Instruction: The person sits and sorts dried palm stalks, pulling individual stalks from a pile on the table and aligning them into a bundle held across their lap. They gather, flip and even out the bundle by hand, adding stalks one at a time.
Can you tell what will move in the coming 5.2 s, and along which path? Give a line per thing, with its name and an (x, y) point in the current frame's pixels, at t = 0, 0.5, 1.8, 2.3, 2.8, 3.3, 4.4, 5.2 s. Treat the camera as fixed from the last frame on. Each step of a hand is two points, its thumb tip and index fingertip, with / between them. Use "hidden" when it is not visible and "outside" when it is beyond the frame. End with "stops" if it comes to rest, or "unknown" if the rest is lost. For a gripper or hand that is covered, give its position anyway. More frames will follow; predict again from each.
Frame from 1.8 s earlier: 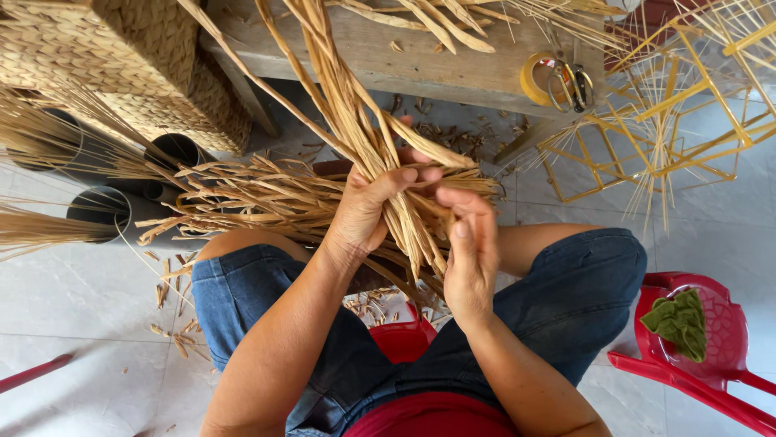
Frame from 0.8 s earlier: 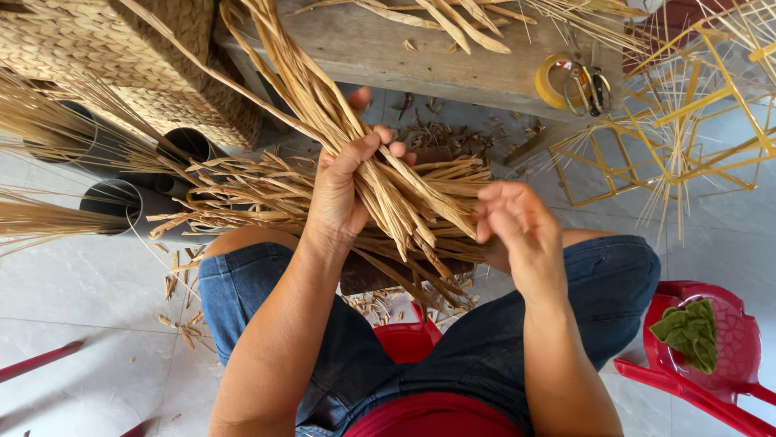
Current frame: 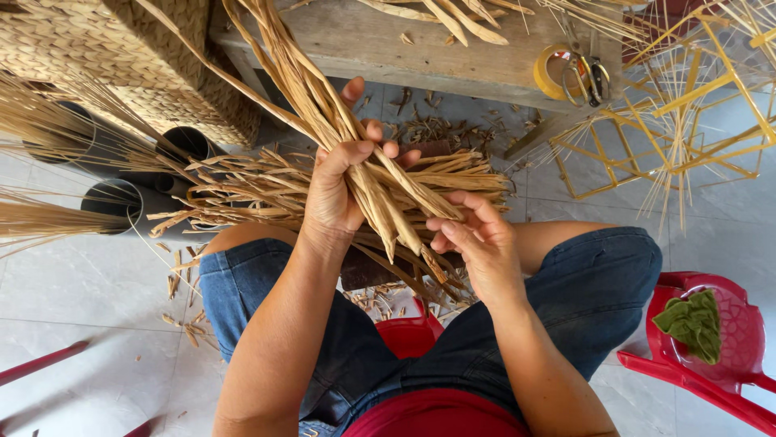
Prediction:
bundle of thin tan dried stalks: (339, 134) (340, 133) (294, 131) (356, 146) (336, 143) (275, 126) (393, 149) (367, 140)
single dried stalk: hidden (406, 204) (696, 37) hidden hidden hidden hidden hidden
single dried stalk: hidden hidden hidden hidden (407, 251) (757, 239) hidden hidden
left hand: (369, 148)/(358, 83) (374, 147)/(362, 82) (293, 95)/(302, 91) (375, 138)/(389, 130) (340, 115)/(347, 77) (257, 93)/(271, 75) (423, 157)/(430, 136) (416, 147)/(397, 123)
right hand: (451, 226)/(449, 200) (428, 237)/(430, 216) outside (434, 231)/(426, 205) (430, 277)/(423, 266) (718, 296)/(717, 286) (412, 237)/(397, 221) (431, 240)/(440, 240)

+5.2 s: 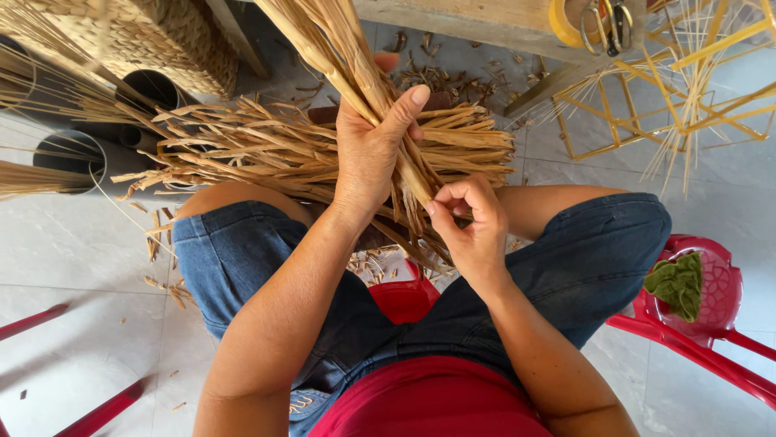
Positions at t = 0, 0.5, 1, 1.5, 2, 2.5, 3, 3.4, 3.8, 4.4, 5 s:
bundle of thin tan dried stalks: (361, 85) (373, 104) (339, 140) (343, 154) (351, 152) (346, 155) hidden hidden hidden hidden hidden
large pile of dried stalks: (318, 154) (318, 154) (318, 154) (318, 154) (377, 166) (376, 155) (397, 138) (388, 144) (398, 141) (403, 144) (381, 152)
left hand: (420, 93)/(397, 64) (430, 109)/(421, 89) (342, 193)/(291, 139) (413, 230)/(395, 227) (387, 193)/(398, 202) (375, 186)/(393, 191) (436, 204)/(454, 108) (425, 204)/(438, 123) (428, 210)/(447, 121) (428, 221)/(449, 130) (412, 208)/(447, 137)
right hand: (431, 203)/(442, 202) (393, 217)/(410, 157) (488, 169)/(499, 142) (480, 176)/(486, 153) (484, 181)/(483, 154) (449, 226)/(450, 146) (455, 185)/(441, 142) (542, 164)/(568, 146) (509, 172)/(505, 162) (508, 185)/(498, 174) (406, 273)/(420, 246)

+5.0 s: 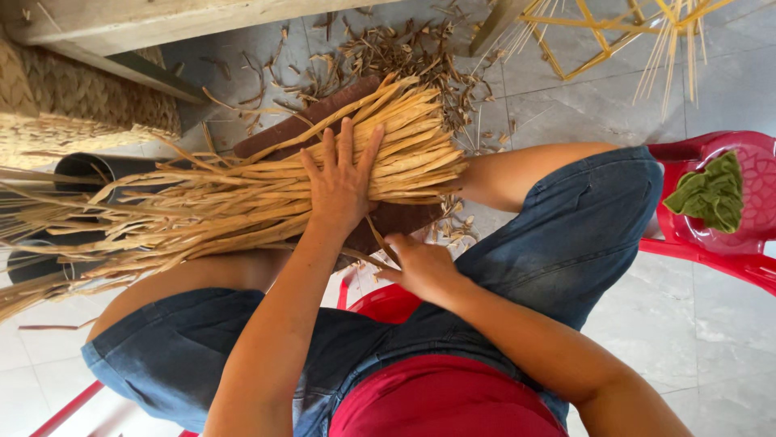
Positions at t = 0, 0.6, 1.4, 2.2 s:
large pile of dried stalks: (285, 191) (283, 194) (280, 194) (270, 184)
left hand: (372, 207)/(378, 126) (379, 204)/(377, 120) (372, 177)/(366, 131) (381, 179)/(358, 130)
right hand: (382, 274)/(391, 241) (389, 224)/(377, 214) (365, 157)/(359, 106) (301, 39)/(297, 22)

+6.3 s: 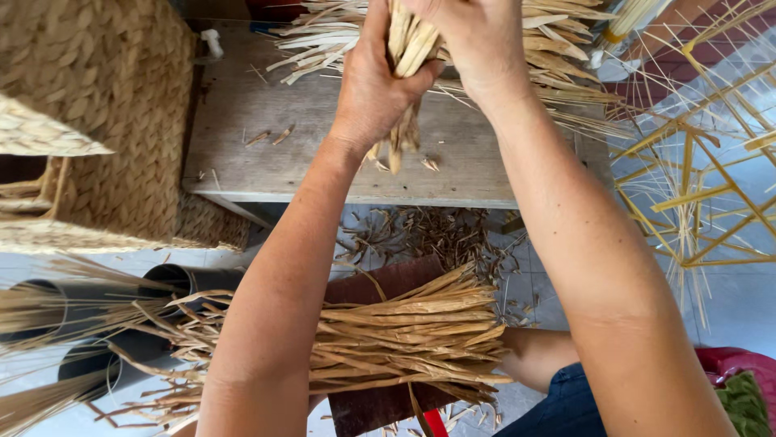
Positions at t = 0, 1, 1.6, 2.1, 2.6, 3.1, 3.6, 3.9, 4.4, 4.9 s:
bundle of wide pale dried stalks: (410, 49) (396, 97) (387, 242) (383, 341) (377, 376) (402, 344) (292, 390) (314, 330) (310, 327) (333, 334)
large pile of dried stalks: (346, 340) (346, 340) (346, 340) (346, 340) (346, 340) (346, 340) (346, 340) (346, 340) (346, 340) (333, 353)
left hand: (445, 71)/outside (432, 144)/(406, 91) (442, 296)/(426, 274) (425, 362)/(421, 320) (425, 425)/(412, 329) (456, 406)/(443, 374) outside/(241, 398) (147, 398)/(99, 384) outside (407, 399)/(429, 308)
right hand: outside (380, 88)/(378, 81) (431, 391)/(456, 347) outside outside/(498, 400) outside/(415, 376) (499, 377)/(496, 339) (494, 345)/(488, 323) (483, 339)/(482, 326) (480, 347)/(473, 324)

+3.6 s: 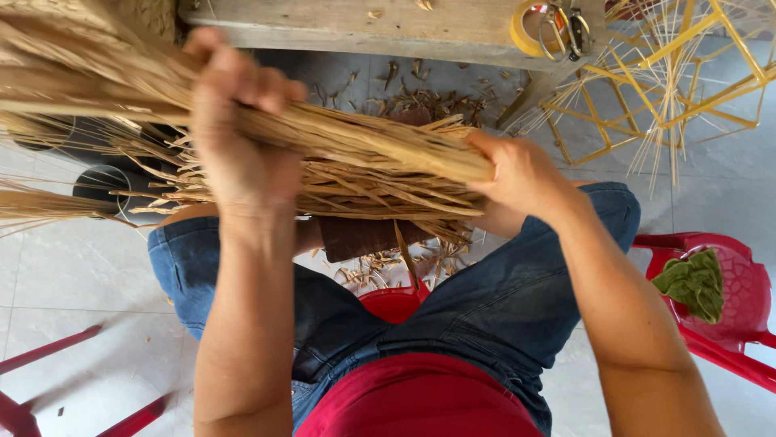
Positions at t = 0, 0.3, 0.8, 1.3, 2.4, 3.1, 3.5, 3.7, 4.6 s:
bundle of wide pale dried stalks: (279, 121) (304, 154) (301, 161) (323, 167) (320, 166) hidden hidden hidden hidden
large pile of dried stalks: (327, 182) (327, 182) (327, 182) (322, 179) (321, 175) (328, 158) (328, 160) (323, 161) (323, 173)
left hand: (241, 69)/(230, 54) (151, 139)/(108, 134) (394, 148)/(412, 94) (389, 230)/(412, 143) (381, 175)/(380, 144) (348, 231)/(326, 168) (208, 286)/(218, 285) (260, 245)/(255, 241) (237, 285)/(238, 288)
right hand: (470, 180)/(470, 147) (471, 178)/(467, 157) (463, 182)/(462, 169) (459, 191)/(454, 169) (400, 221)/(380, 141) (410, 186)/(396, 136) (419, 179)/(400, 135) (418, 191)/(400, 139) (405, 211)/(390, 146)

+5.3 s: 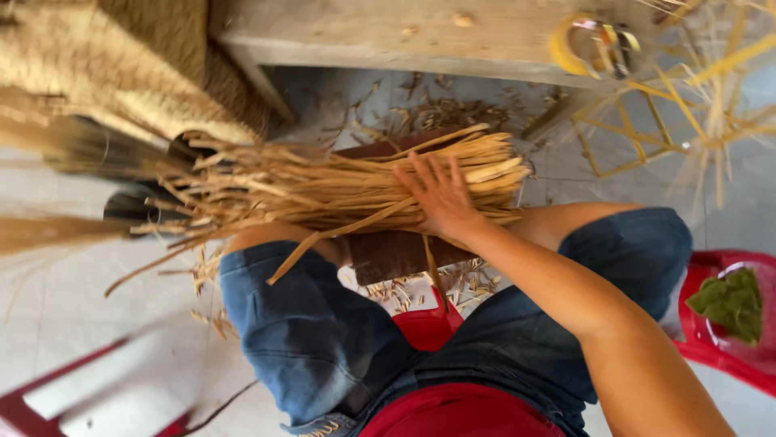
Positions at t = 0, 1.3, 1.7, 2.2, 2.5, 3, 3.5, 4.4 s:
long bent dried stalk: (230, 403) (433, 227) (453, 219) (461, 222) (463, 222) (473, 257) (477, 278) (513, 297)
metal scissors: (603, 46) (603, 46) (603, 46) (598, 38) (608, 41) (497, 214) (489, 218) (651, 237)
left hand: (37, 424)/(39, 391) (413, 142)/(424, 132) (424, 161)/(442, 151) (431, 157)/(449, 153) (428, 154)/(437, 159) (452, 193)/(447, 191) (462, 206)/(466, 205) (510, 236)/(524, 230)
right hand: (417, 231)/(398, 166) (429, 245)/(422, 253) (609, 56)/(625, 28) (605, 61)/(625, 35) (586, 81)/(587, 60) (474, 262)/(502, 194) (462, 262)/(491, 194) (584, 247)/(617, 220)

